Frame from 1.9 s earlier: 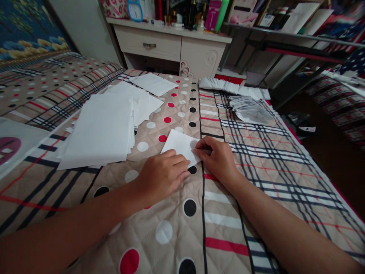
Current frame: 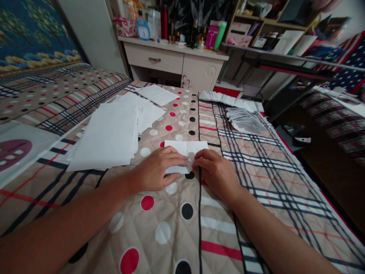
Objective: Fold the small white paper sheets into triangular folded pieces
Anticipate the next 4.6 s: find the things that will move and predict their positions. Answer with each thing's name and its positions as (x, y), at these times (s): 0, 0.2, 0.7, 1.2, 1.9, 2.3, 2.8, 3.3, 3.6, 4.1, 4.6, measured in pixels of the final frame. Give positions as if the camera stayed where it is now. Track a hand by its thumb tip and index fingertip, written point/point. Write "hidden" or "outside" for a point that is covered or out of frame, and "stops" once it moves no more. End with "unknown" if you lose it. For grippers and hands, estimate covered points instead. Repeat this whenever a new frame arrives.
small folded white paper sheet: (186, 153) (185, 153) (183, 154) (182, 157) (182, 161) (183, 161) (185, 158) stops
left hand: (178, 172)/(188, 167) (172, 173)/(190, 167) (173, 174)/(185, 176) (171, 171)/(178, 174) (169, 178)/(172, 181) (171, 173)/(172, 176) (178, 168)/(175, 169) (178, 160)/(176, 161) (179, 159)/(176, 160) stops
right hand: (200, 164)/(192, 167) (198, 165)/(194, 163) (193, 168)/(193, 162) (194, 170)/(194, 162) (197, 174)/(193, 162) stops

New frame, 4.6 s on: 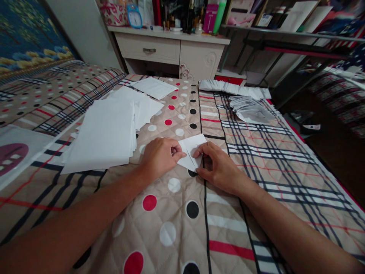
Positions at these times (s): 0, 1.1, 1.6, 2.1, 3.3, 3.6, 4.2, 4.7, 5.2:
left hand: (183, 154)/(178, 154) (183, 152)/(189, 151) (182, 151)/(188, 151) (177, 157)/(188, 150) (193, 182)/(196, 169) (189, 177)/(194, 170) (186, 171)/(194, 168) (180, 168)/(190, 164) (174, 171)/(189, 156)
right hand: (201, 169)/(196, 157) (200, 169)/(194, 158) (194, 170)/(194, 157) (195, 169)/(194, 158) (199, 166)/(197, 156) (204, 154)/(204, 144) (202, 150)/(203, 143) (197, 158)/(191, 157) (199, 160)/(189, 158)

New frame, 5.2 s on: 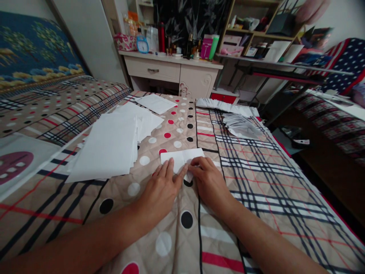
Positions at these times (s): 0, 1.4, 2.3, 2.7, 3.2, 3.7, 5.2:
small folded white paper sheet: (182, 159) (187, 163) (187, 164) (187, 163) (187, 164) (186, 159) (189, 152)
left hand: (171, 182)/(185, 167) (182, 164)/(183, 147) (174, 167)/(181, 167) (180, 168)/(177, 164) (177, 165)/(170, 142) (179, 156)/(171, 144) (174, 149)/(174, 142)
right hand: (194, 172)/(185, 169) (193, 159)/(195, 149) (204, 162)/(197, 164) (196, 161)/(201, 144) (197, 162)/(200, 153) (197, 161)/(199, 156) (207, 148)/(208, 150)

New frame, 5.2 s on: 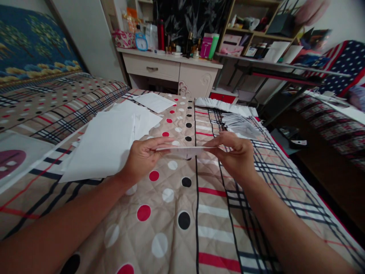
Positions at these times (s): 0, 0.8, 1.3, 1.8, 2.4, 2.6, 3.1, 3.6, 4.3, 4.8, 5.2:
small folded white paper sheet: (187, 151) (184, 165) (184, 159) stops
left hand: (171, 149)/(172, 141) (164, 167)/(175, 170) (172, 165)/(173, 166) (171, 165)/(171, 163) (171, 164)/(167, 165) (172, 162)/(165, 164) (172, 161)/(163, 164) (173, 162)/(165, 163) (172, 163)/(170, 154) (175, 162)/(178, 163) (171, 168)/(176, 164)
right hand: (206, 147)/(206, 149) (207, 169)/(201, 172) (199, 160)/(199, 164) (199, 162)/(201, 165) (201, 164)/(210, 169) (200, 163)/(209, 168) (200, 166)/(208, 168) (200, 166)/(208, 168) (200, 166)/(208, 168) (200, 167)/(206, 166) (206, 166)/(205, 164)

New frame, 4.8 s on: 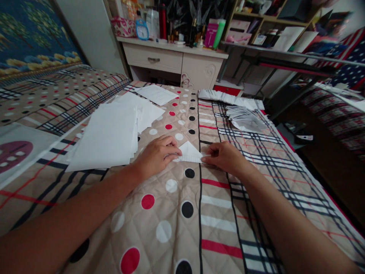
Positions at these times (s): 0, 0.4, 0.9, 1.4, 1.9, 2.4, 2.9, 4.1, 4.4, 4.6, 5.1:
small folded white paper sheet: (188, 154) (189, 153) (189, 152) (188, 153) (187, 162) (186, 168) (183, 168) (182, 165) (177, 152) (181, 147) (184, 155)
left hand: (178, 154)/(181, 155) (174, 161)/(179, 157) (171, 151)/(178, 152) (177, 147)/(177, 149) (183, 156)/(186, 160) (185, 156)/(186, 160) (182, 156)/(181, 160) (179, 148)/(173, 152) (173, 137)/(168, 141) (180, 145)/(177, 148) (182, 151)/(177, 158)
right hand: (203, 159)/(209, 159) (209, 159)/(208, 157) (208, 157)/(206, 158) (195, 152)/(203, 159) (186, 160)/(189, 164) (187, 158)/(190, 160) (191, 157)/(194, 164) (185, 160)/(193, 170) (188, 156)/(194, 165) (189, 153)/(192, 162) (190, 151)/(190, 166)

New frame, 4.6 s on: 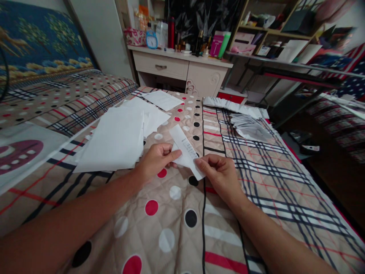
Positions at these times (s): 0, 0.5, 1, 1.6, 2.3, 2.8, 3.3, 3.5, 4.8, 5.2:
small folded white paper sheet: (186, 153) (189, 161) (192, 167) (189, 174) (192, 165) (188, 160) (201, 145) (189, 148) (190, 158) (191, 160)
left hand: (186, 151)/(182, 154) (187, 158)/(182, 164) (195, 172)/(187, 168) (194, 179)/(187, 176) (192, 157)/(184, 168) (187, 150)/(183, 159) (185, 148)/(180, 152) (193, 161)/(188, 164) (183, 169)/(182, 172) (185, 166)/(188, 164)
right hand: (194, 160)/(196, 169) (196, 158)/(195, 173) (193, 160)/(197, 165) (212, 146)/(213, 156) (201, 152)/(196, 165) (193, 161)/(192, 169) (201, 156)/(205, 160) (198, 164)/(202, 164) (187, 167)/(190, 169) (194, 163)/(198, 159)

